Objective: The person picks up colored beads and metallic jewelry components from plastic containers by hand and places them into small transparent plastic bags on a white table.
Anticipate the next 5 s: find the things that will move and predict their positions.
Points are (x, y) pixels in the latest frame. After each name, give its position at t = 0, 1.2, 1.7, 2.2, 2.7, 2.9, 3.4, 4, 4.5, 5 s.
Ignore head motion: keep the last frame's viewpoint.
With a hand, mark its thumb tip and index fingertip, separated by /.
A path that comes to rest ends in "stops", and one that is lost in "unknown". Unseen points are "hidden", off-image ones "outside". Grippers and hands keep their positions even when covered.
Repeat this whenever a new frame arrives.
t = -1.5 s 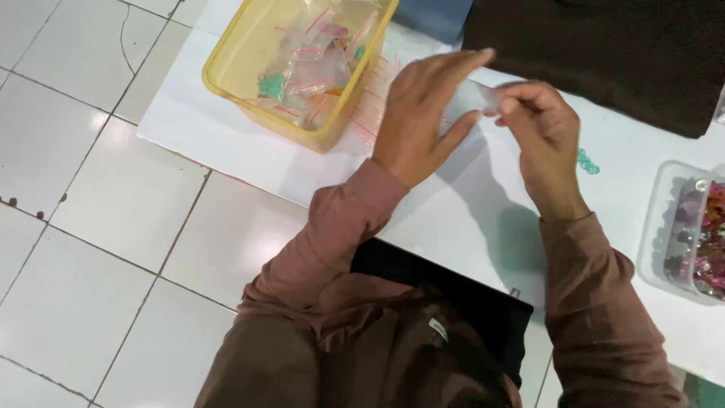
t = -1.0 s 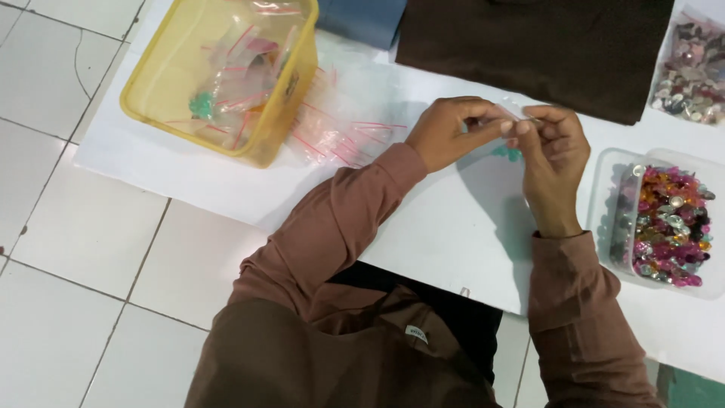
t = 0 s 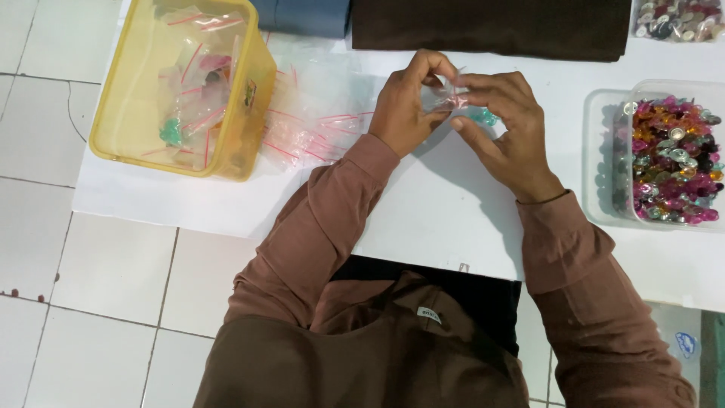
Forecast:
small clear zip bag: (449, 97) (435, 75) (445, 92) (461, 107) (444, 87) (441, 85) (463, 105) (443, 85) (445, 89) (464, 111)
bunch of teal beads: (484, 117) (484, 117) (484, 117) (484, 117) (484, 117) (481, 114) (473, 114) (462, 115) (463, 117) hidden
left hand: (456, 107)/(447, 79) (458, 83)/(451, 50) (470, 103)/(466, 73) (481, 125)/(480, 92) (467, 84)/(465, 64) (466, 82)/(461, 65) (487, 120)/(490, 103) (460, 78)/(465, 62) (466, 86)/(469, 71) (486, 123)/(489, 103)
right hand: (450, 117)/(456, 99) (519, 82)/(514, 62) (512, 119)/(504, 101) (484, 95)/(486, 90) (503, 113)/(491, 85) (503, 117)/(482, 99) (511, 87)/(505, 88) (487, 116)/(469, 91) (490, 121)/(478, 103) (503, 89)/(502, 81)

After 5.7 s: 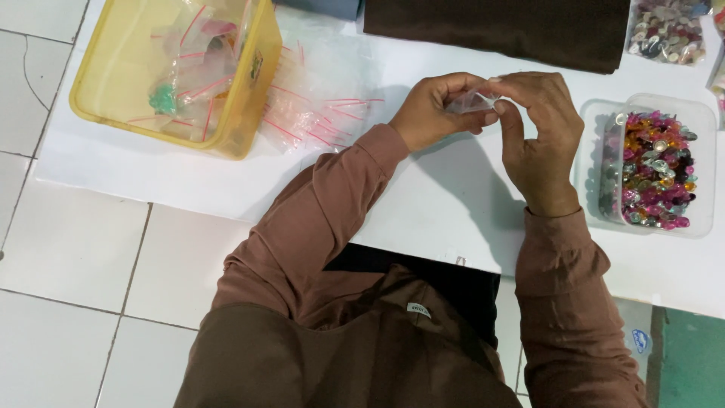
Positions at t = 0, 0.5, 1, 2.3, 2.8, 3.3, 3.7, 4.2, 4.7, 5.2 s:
small clear zip bag: (467, 102) (457, 82) (457, 79) (471, 96) (470, 101) (469, 99) (479, 102) (483, 101) stops
bunch of teal beads: hidden (446, 107) (441, 103) (451, 113) (452, 116) (453, 116) (474, 118) (488, 116) (481, 124) (477, 120)
left hand: (495, 119)/(498, 97) (463, 63)/(476, 59) (460, 63)/(471, 60) (479, 86)/(487, 69) (481, 96)/(485, 69) (475, 74)/(486, 70) (478, 75)/(483, 76) (488, 94)/(486, 88) (487, 86)/(482, 90) (482, 79)/(482, 82)
right hand: (500, 95)/(490, 86) (493, 101)/(492, 76) (485, 118)/(475, 113) (506, 76)/(499, 73) (496, 86)/(490, 81) (498, 86)/(512, 59) (501, 84)/(501, 85) (502, 84)/(502, 86) (500, 86)/(501, 90) (511, 81)/(508, 90)

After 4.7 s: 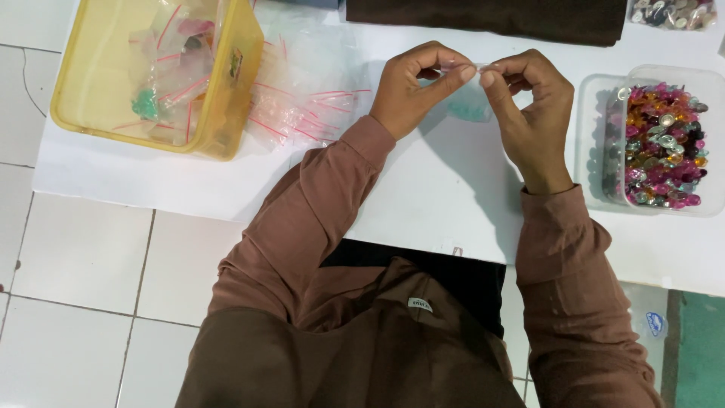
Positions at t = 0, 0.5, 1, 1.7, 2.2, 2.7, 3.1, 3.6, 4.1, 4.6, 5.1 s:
small clear zip bag: (472, 93) (473, 89) (489, 72) (500, 68) (475, 82) (471, 72) (478, 68) (471, 88) (471, 89) (474, 83) (474, 82)
bunch of teal beads: (468, 111) (464, 107) (471, 89) (475, 72) (476, 59) (471, 73) (465, 79) (461, 101) (459, 102) (463, 97) (462, 92)
left hand: (471, 70)/(468, 75) (466, 63)/(467, 66) (476, 95)/(477, 54) (446, 43)/(472, 47) (464, 69)/(463, 29) (451, 47)/(459, 23) (468, 78)/(469, 26) (471, 67)/(473, 70) (468, 65)/(470, 72) (466, 61)/(469, 57) (466, 62)/(464, 61)
right hand: (485, 70)/(488, 74) (497, 63)/(495, 73) (522, 53)/(521, 63) (492, 66)/(501, 70) (510, 60)/(507, 39) (484, 89)/(479, 74) (503, 60)/(519, 34) (487, 67)/(491, 68) (490, 66)/(493, 73) (495, 62)/(497, 68) (499, 63)/(498, 69)

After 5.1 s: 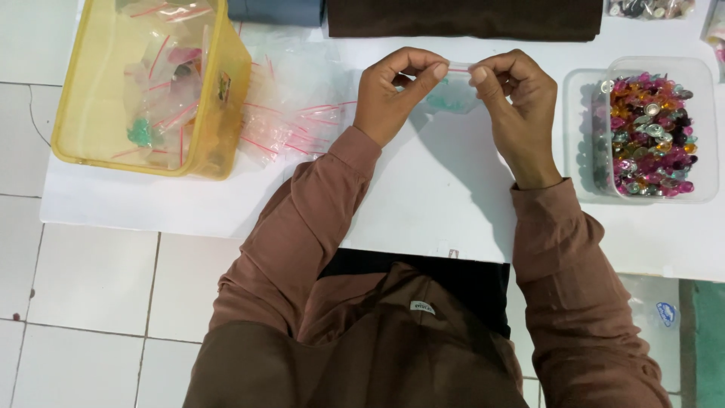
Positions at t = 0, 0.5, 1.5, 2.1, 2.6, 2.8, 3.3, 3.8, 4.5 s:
small clear zip bag: (453, 88) (452, 84) (335, 94) hidden hidden hidden hidden hidden hidden
bunch of teal beads: (443, 99) (441, 101) (327, 110) hidden hidden hidden hidden hidden hidden
round silver metallic bead: hidden hidden hidden hidden hidden hidden hidden (670, 111) (580, 126)
left hand: (443, 69)/(442, 68) (438, 62)/(438, 59) (318, 74)/(320, 64) (151, 43)/(118, 2) (616, 193)/(645, 162) (619, 192)/(627, 176) (625, 177)/(649, 159) (576, 76)/(594, 61) (609, 146)/(632, 115)
right hand: (475, 68)/(475, 74) (448, 95)/(458, 86) (353, 99)/(358, 87) (333, 143)/(324, 124) (655, 140)/(677, 91) (642, 127)/(655, 84) (668, 121)/(671, 100) (583, 118)/(585, 103) (637, 107)/(634, 87)

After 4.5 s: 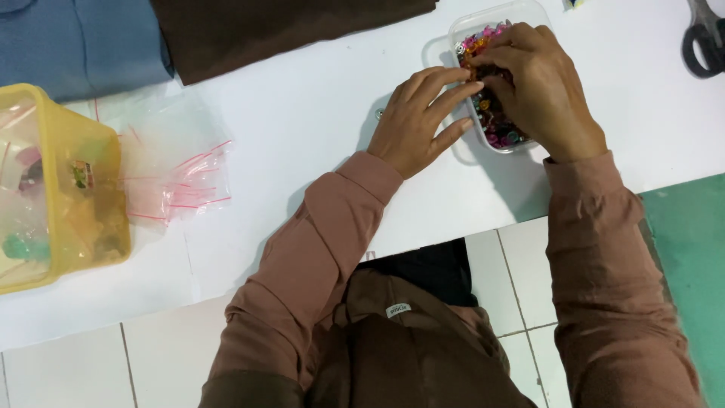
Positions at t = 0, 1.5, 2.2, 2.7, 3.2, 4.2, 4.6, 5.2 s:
round silver metallic bead: hidden hidden (390, 116) (390, 116) (390, 116) (346, 102) (351, 104) (365, 98)
left hand: (469, 119)/(478, 83) (386, 67)/(402, 46) (392, 72)/(405, 58) (397, 76)/(410, 63) (400, 129)/(405, 78) (364, 125)/(358, 75) (353, 111)/(358, 85) (357, 112)/(359, 99)
right hand: (486, 73)/(474, 56) (440, 98)/(432, 84) (465, 60)/(457, 45) (474, 65)/(467, 62) (411, 117)/(407, 109) (362, 103)/(346, 92) (367, 107)/(354, 95) (366, 95)/(364, 87)

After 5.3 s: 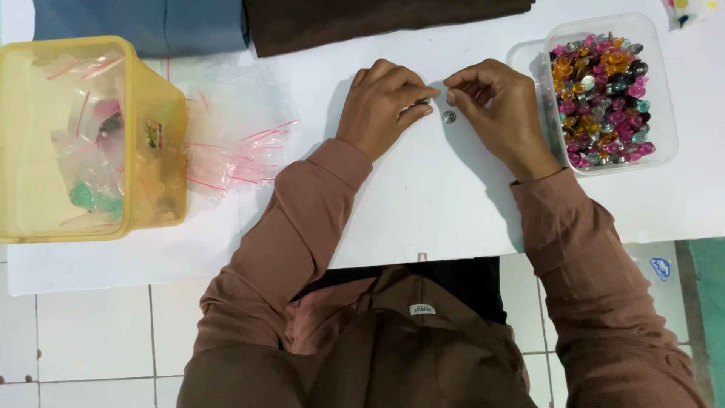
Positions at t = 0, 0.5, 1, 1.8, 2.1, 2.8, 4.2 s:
round silver metallic bead: (449, 117) (449, 117) (449, 117) (428, 119) (435, 108) (433, 107) (438, 99)
round silver metallic bead: (451, 97) (408, 102) stops
round silver metallic bead: (423, 102) (412, 103) (402, 119) (394, 102) (394, 101) (403, 107) (410, 110)
left hand: (430, 109)/(435, 94) (416, 108)/(421, 101) (412, 132)/(412, 123) (387, 99)/(395, 100) (392, 99)/(394, 91) (415, 120)/(413, 94) (408, 113)/(400, 101)
right hand: (448, 91)/(448, 84) (454, 100)/(445, 88) (431, 102)/(430, 94) (408, 122)/(406, 114) (419, 109)/(415, 102) (425, 114)/(410, 89) (431, 104)/(427, 95)

